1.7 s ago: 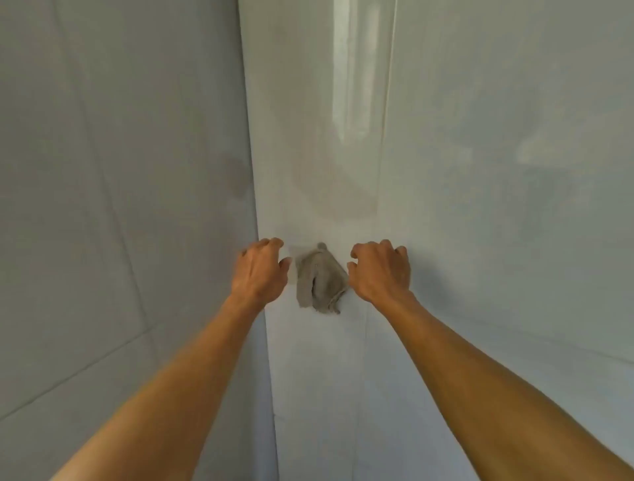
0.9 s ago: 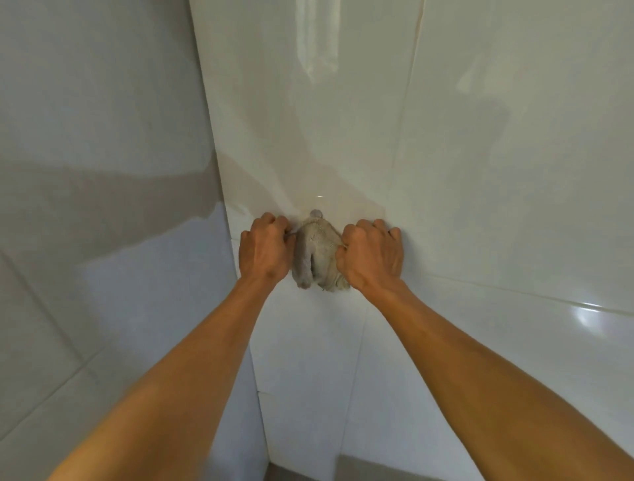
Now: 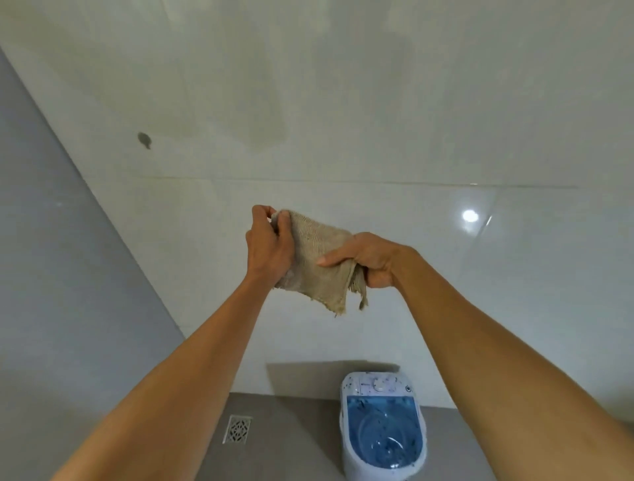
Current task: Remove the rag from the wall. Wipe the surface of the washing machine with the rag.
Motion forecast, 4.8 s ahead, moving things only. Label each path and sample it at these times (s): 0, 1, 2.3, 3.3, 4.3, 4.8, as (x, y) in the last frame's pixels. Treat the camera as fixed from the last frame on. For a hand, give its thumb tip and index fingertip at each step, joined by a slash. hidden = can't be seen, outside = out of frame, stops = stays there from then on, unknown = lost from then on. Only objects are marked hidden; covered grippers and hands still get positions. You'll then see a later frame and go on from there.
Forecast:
beige frayed rag: (319, 262) (410, 400) (366, 389) (351, 394) (349, 391) (345, 401)
left hand: (282, 210)/(277, 217) (376, 391)/(372, 391) (374, 443)/(364, 418) (375, 436)/(362, 418) (371, 435)/(362, 418) (368, 433)/(362, 419)
right hand: (318, 264)/(317, 261) (415, 401)/(413, 398) (365, 393)/(369, 399) (349, 398)/(342, 389) (352, 404)/(347, 399) (341, 401)/(342, 401)

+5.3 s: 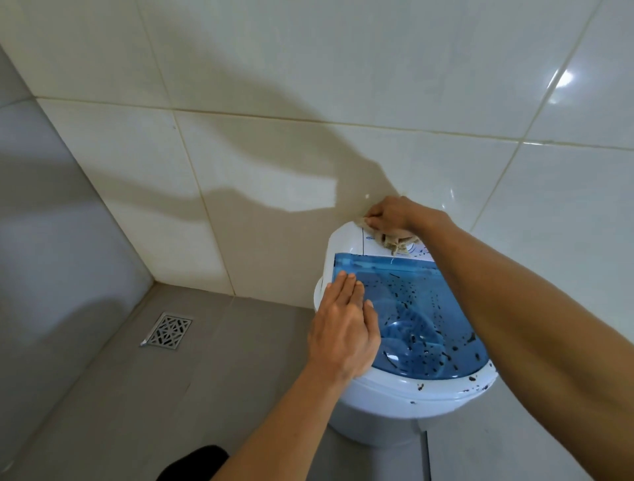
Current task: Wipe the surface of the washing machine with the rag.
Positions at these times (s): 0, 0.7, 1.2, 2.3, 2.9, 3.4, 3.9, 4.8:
beige frayed rag: (392, 239) (366, 254) (370, 263) (348, 245) (425, 235) (386, 224) (356, 222) (441, 241)
right hand: (369, 217)/(371, 228) (379, 267)/(363, 262) (373, 266)/(360, 252) (362, 254)/(341, 240) (419, 217)/(399, 221) (387, 214)/(377, 217) (365, 217)/(353, 219) (428, 252)/(424, 234)

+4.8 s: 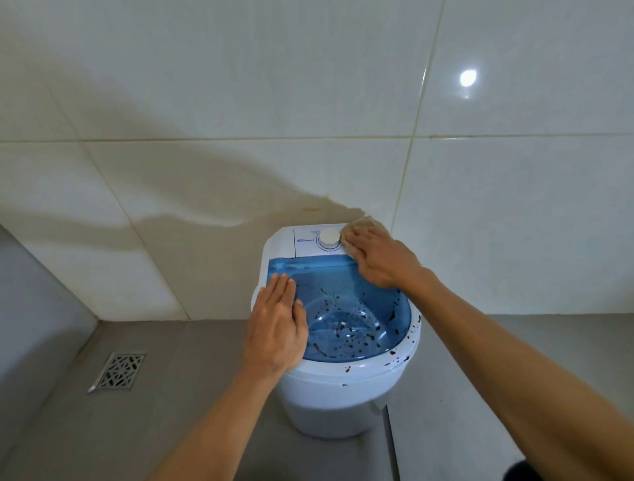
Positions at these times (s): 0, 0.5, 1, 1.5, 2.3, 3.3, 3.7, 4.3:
beige frayed rag: (363, 234) (371, 243) (370, 246) (381, 238) (384, 247) (340, 261) (351, 264) (340, 232)
right hand: (351, 246)/(349, 230) (344, 255)/(346, 235) (343, 264)/(343, 242) (378, 243)/(387, 233) (383, 256)/(383, 251) (326, 266)/(320, 252) (340, 219)/(333, 231) (306, 248)/(310, 242)

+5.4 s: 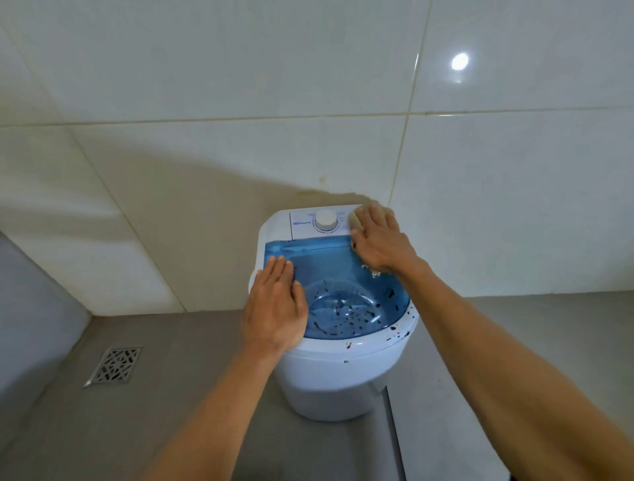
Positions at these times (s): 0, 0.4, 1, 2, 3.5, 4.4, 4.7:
beige frayed rag: (361, 224) (371, 247) (385, 272) (391, 317) (349, 339) (401, 306) (386, 326)
right hand: (354, 226)/(360, 207) (358, 242)/(369, 222) (380, 243)/(376, 250) (378, 333)/(372, 301) (305, 359)/(306, 328) (403, 309)/(429, 294) (370, 339)/(401, 316)

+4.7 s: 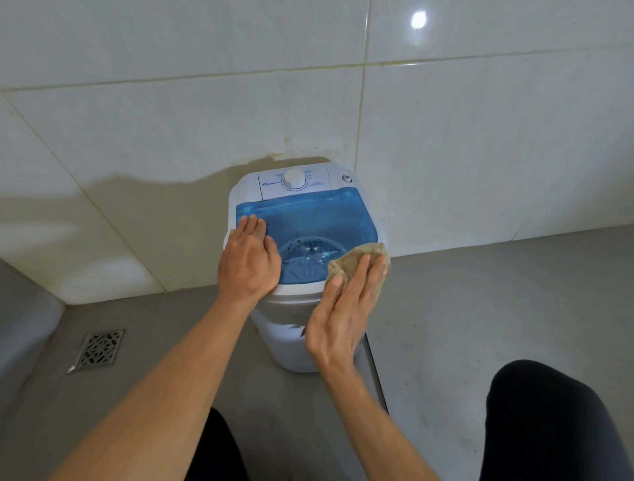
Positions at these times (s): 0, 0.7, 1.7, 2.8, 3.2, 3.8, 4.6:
beige frayed rag: (355, 264) (343, 266) (324, 239) (317, 226) (345, 213) (364, 223) (298, 204)
right hand: (340, 276)/(368, 255) (310, 277)/(314, 253) (287, 255)/(276, 230) (282, 243)/(278, 217) (340, 219)/(339, 215) (363, 217)/(365, 216) (268, 213)/(261, 202)

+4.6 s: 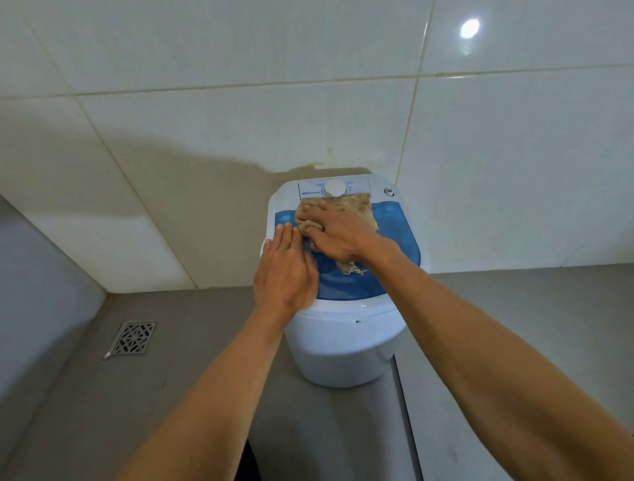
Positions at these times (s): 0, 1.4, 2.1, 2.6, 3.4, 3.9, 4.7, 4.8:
beige frayed rag: (339, 216) (362, 256) (357, 253) (363, 250) (351, 262) (345, 263) (373, 252) (373, 254)
right hand: (308, 224)/(301, 212) (383, 254)/(351, 255) (350, 258)/(326, 261) (346, 258)/(331, 259) (354, 259)/(342, 259) (354, 262)/(338, 264) (393, 255)/(372, 251) (381, 267)/(361, 259)

